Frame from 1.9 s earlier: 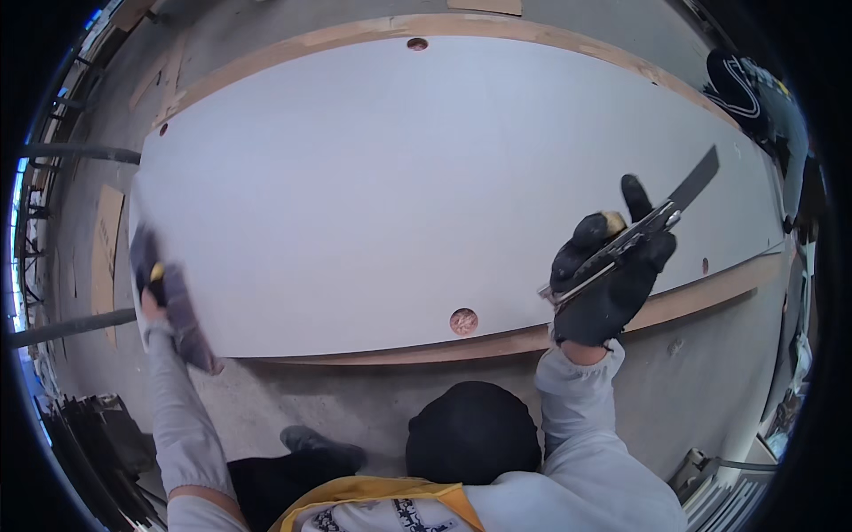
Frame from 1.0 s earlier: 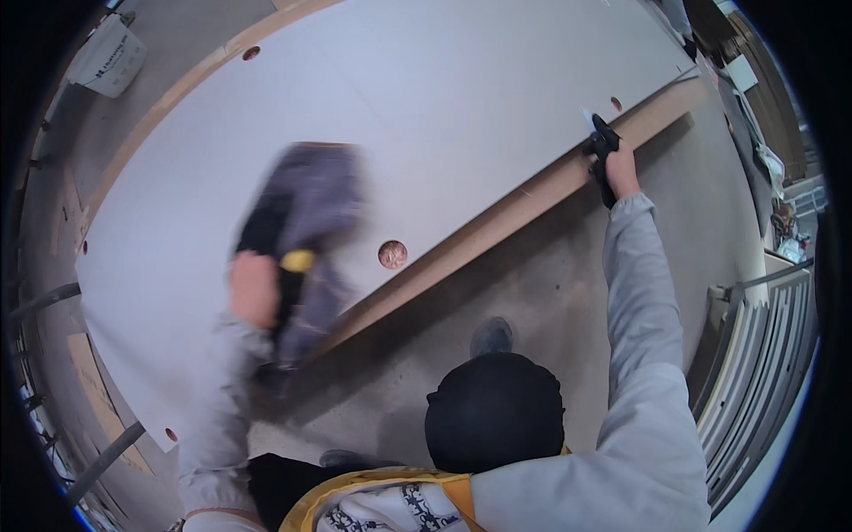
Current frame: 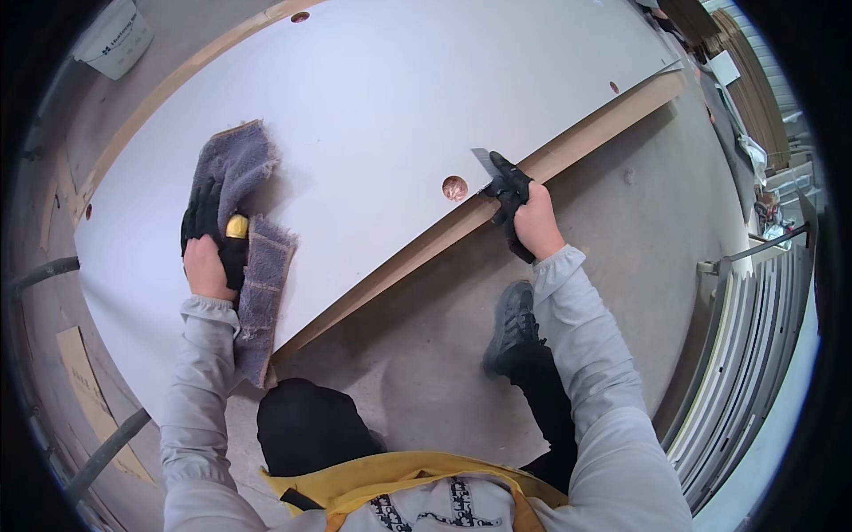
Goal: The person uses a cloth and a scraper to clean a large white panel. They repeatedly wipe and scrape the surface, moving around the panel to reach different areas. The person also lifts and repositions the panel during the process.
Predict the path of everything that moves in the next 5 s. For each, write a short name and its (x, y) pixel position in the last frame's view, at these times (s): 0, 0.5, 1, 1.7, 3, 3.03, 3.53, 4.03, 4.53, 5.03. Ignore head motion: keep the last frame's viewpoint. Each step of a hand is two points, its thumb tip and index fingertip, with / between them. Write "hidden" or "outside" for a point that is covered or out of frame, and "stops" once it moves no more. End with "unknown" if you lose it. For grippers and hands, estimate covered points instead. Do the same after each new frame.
purple-grey cloth: (253, 226) (252, 231) (249, 227) (416, 225) (390, 146) (416, 153) (348, 326) (351, 326) (277, 266) (472, 237)
metal scraper blades: (495, 176) (373, 252) (415, 230) (512, 254) (513, 271) (517, 270) (482, 218) (454, 235) (506, 269) (542, 184)
left hand: (215, 248)/(213, 253) (216, 252)/(212, 254) (231, 251)/(213, 247) (385, 239)/(412, 211) (360, 131)/(349, 126) (381, 144)/(374, 137) (324, 349)/(344, 319) (319, 352)/(342, 317) (248, 268)/(265, 249) (434, 254)/(450, 228)
right hand: (497, 196)/(487, 190) (409, 280)/(402, 272) (435, 261)/(431, 256) (526, 204)/(517, 192) (525, 232)/(513, 230) (529, 228)/(518, 225) (476, 218)/(469, 202) (461, 235)/(456, 231) (494, 232)/(474, 237) (544, 180)/(541, 149)

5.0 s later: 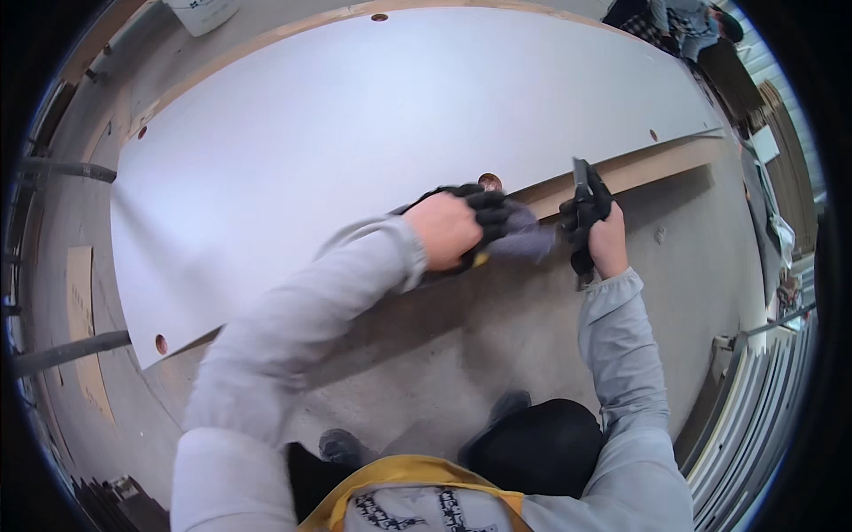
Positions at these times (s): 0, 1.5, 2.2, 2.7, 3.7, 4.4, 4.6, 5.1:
purple-grey cloth: (506, 239) (175, 336) (164, 350) (163, 350) (164, 348) (188, 363) (181, 360) (172, 357)
metal scraper blades: (582, 206) (398, 232) (255, 301) (207, 339) (202, 351) (195, 348) (198, 341) (167, 351)
left hand: (466, 248)/(487, 227) (153, 348)/(149, 334) (156, 357)/(145, 346) (151, 361)/(144, 350) (158, 368)/(156, 357) (189, 357)/(167, 346) (189, 358)/(166, 346) (171, 363)/(165, 348)
right hand: (584, 201)/(585, 173) (430, 254)/(417, 247) (283, 311)/(283, 309) (224, 347)/(223, 343) (201, 355)/(200, 350) (200, 347)/(198, 343) (202, 346)/(201, 342) (175, 356)/(174, 353)

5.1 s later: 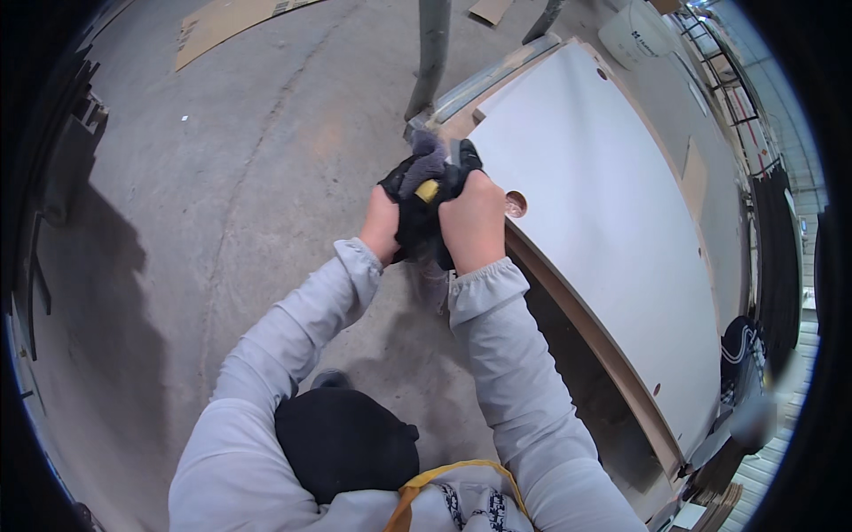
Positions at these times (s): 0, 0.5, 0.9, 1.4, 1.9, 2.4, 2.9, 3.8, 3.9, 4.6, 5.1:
purple-grey cloth: (426, 180) (409, 224) (418, 215) (402, 225) (412, 211) (412, 214) (415, 218) (422, 213) (407, 197) (371, 140) (423, 223)
metal scraper blades: (453, 180) (497, 261) (504, 259) (486, 278) (480, 270) (472, 266) (466, 261) (448, 249) (455, 273) (486, 327) (521, 294)
left hand: (422, 182)/(427, 163) (409, 191)/(414, 169) (427, 196)/(423, 159) (412, 209)/(408, 176) (418, 215)/(411, 168) (424, 196)/(428, 157) (425, 198)/(429, 163) (424, 191)/(427, 157) (413, 192)/(410, 162) (381, 155)/(383, 135) (438, 215)/(438, 187)
right hand: (453, 195)/(455, 192) (487, 268)/(489, 253) (504, 260)/(510, 247) (497, 250)/(490, 233) (507, 239)/(493, 226) (498, 232)/(483, 220) (492, 228)/(478, 220) (469, 219)/(458, 207) (490, 237)/(469, 227) (511, 277)/(483, 267) (515, 263)/(506, 249)

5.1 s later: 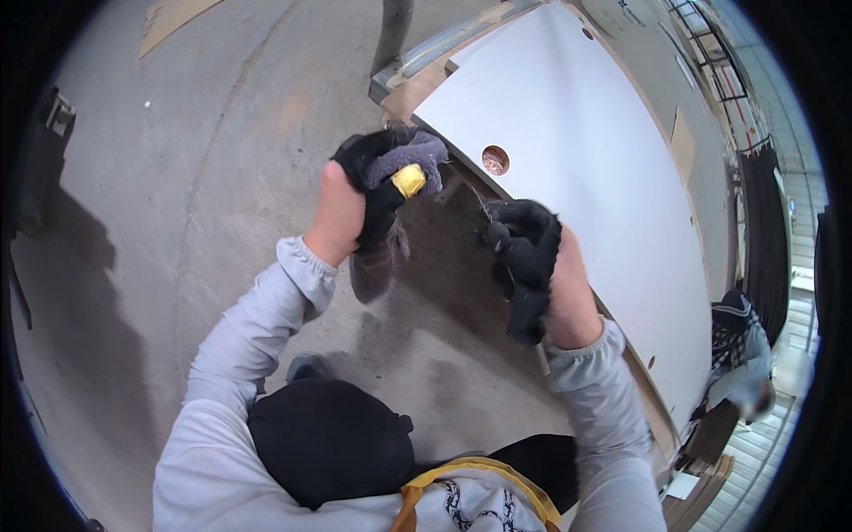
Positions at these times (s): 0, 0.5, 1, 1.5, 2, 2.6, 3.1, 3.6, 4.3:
purple-grey cloth: (397, 186) (412, 158) (421, 161) (421, 157) (412, 160) (397, 140) (563, 337) (574, 180) (580, 171)
metal scraper blades: (513, 266) (556, 109) (543, 110) (562, 123) (555, 143) (579, 207) (629, 371) (612, 420) (609, 426)
left hand: (415, 176)/(414, 145) (426, 161)/(438, 119) (432, 160)/(441, 121) (434, 161)/(440, 121) (423, 164)/(429, 124) (384, 112)/(377, 85) (530, 330)/(563, 318) (540, 212)/(555, 187) (556, 190)/(552, 169)
right hand: (505, 230)/(493, 214) (515, 155)/(512, 151) (515, 157)/(528, 161) (532, 161)/(543, 165) (540, 171)/(543, 174) (585, 218)/(575, 207) (653, 327)/(644, 326) (637, 377)/(623, 378) (615, 418)/(602, 410)

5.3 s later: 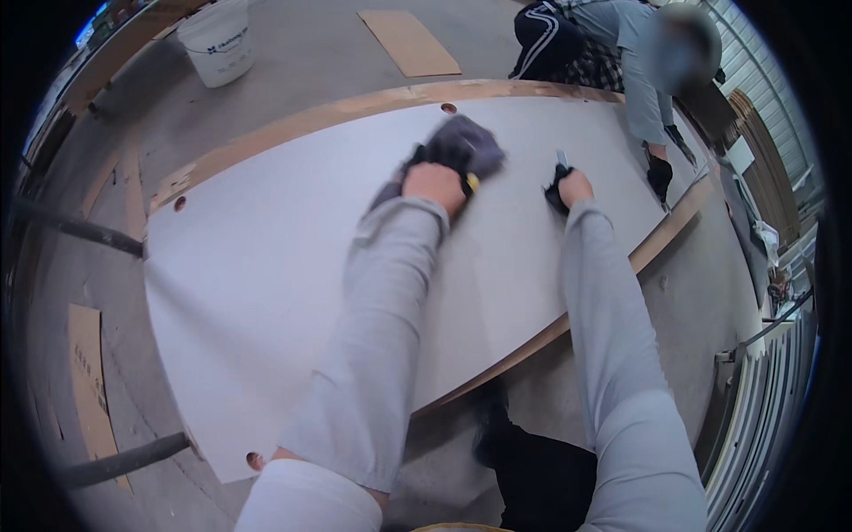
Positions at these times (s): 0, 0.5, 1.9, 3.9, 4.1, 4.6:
purple-grey cloth: (455, 153) (367, 143) (156, 252) (155, 466) (157, 451) (140, 474)
metal scraper blades: (560, 170) (511, 130) (265, 209) (197, 323) (216, 388) (236, 428)
left hand: (460, 188)/(446, 192) (377, 168)/(365, 174) (175, 263)/(181, 269) (179, 495)/(155, 477) (163, 463)/(143, 443) (143, 488)/(122, 458)
right hand: (559, 170)/(563, 177) (520, 139)/(521, 139) (270, 216)/(284, 215) (228, 333)/(233, 330) (252, 391)/(255, 386) (275, 435)/(279, 431)

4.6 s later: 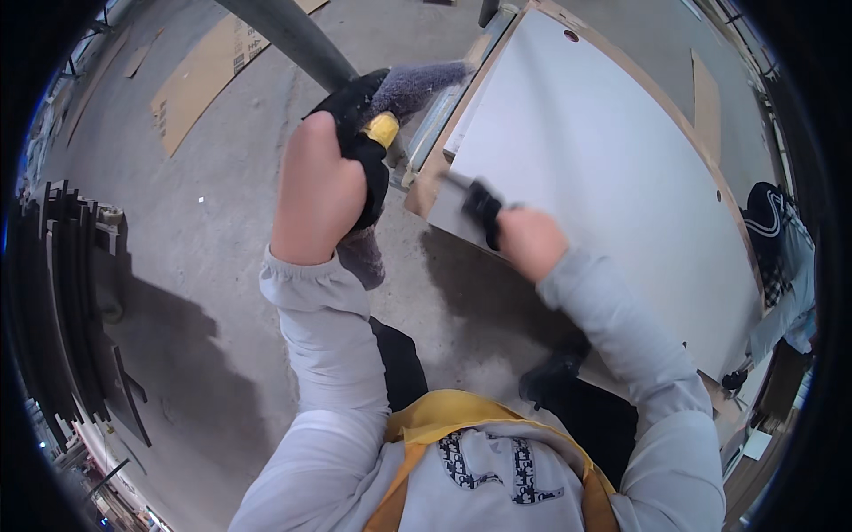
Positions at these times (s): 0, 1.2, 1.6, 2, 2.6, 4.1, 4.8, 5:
purple-grey cloth: (393, 126) (554, 79) (417, 290) (469, 119) (683, 329) (694, 341) (703, 344) (705, 342)
metal scraper blades: (469, 193) (615, 210) (612, 204) (593, 183) (712, 375) stops
left hand: (371, 141)/(386, 92) (505, 81)/(505, 81) (387, 304)/(411, 271) (447, 84)/(448, 66) (682, 329)/(690, 309) (695, 335)/(700, 330) (700, 344)/(697, 341) (701, 340)/(699, 338)
right hand: (508, 231)/(513, 231) (618, 241)/(610, 242) (613, 232)/(606, 230) (595, 225)/(588, 212) (698, 384)/(704, 375) (705, 397)/(703, 394) stops

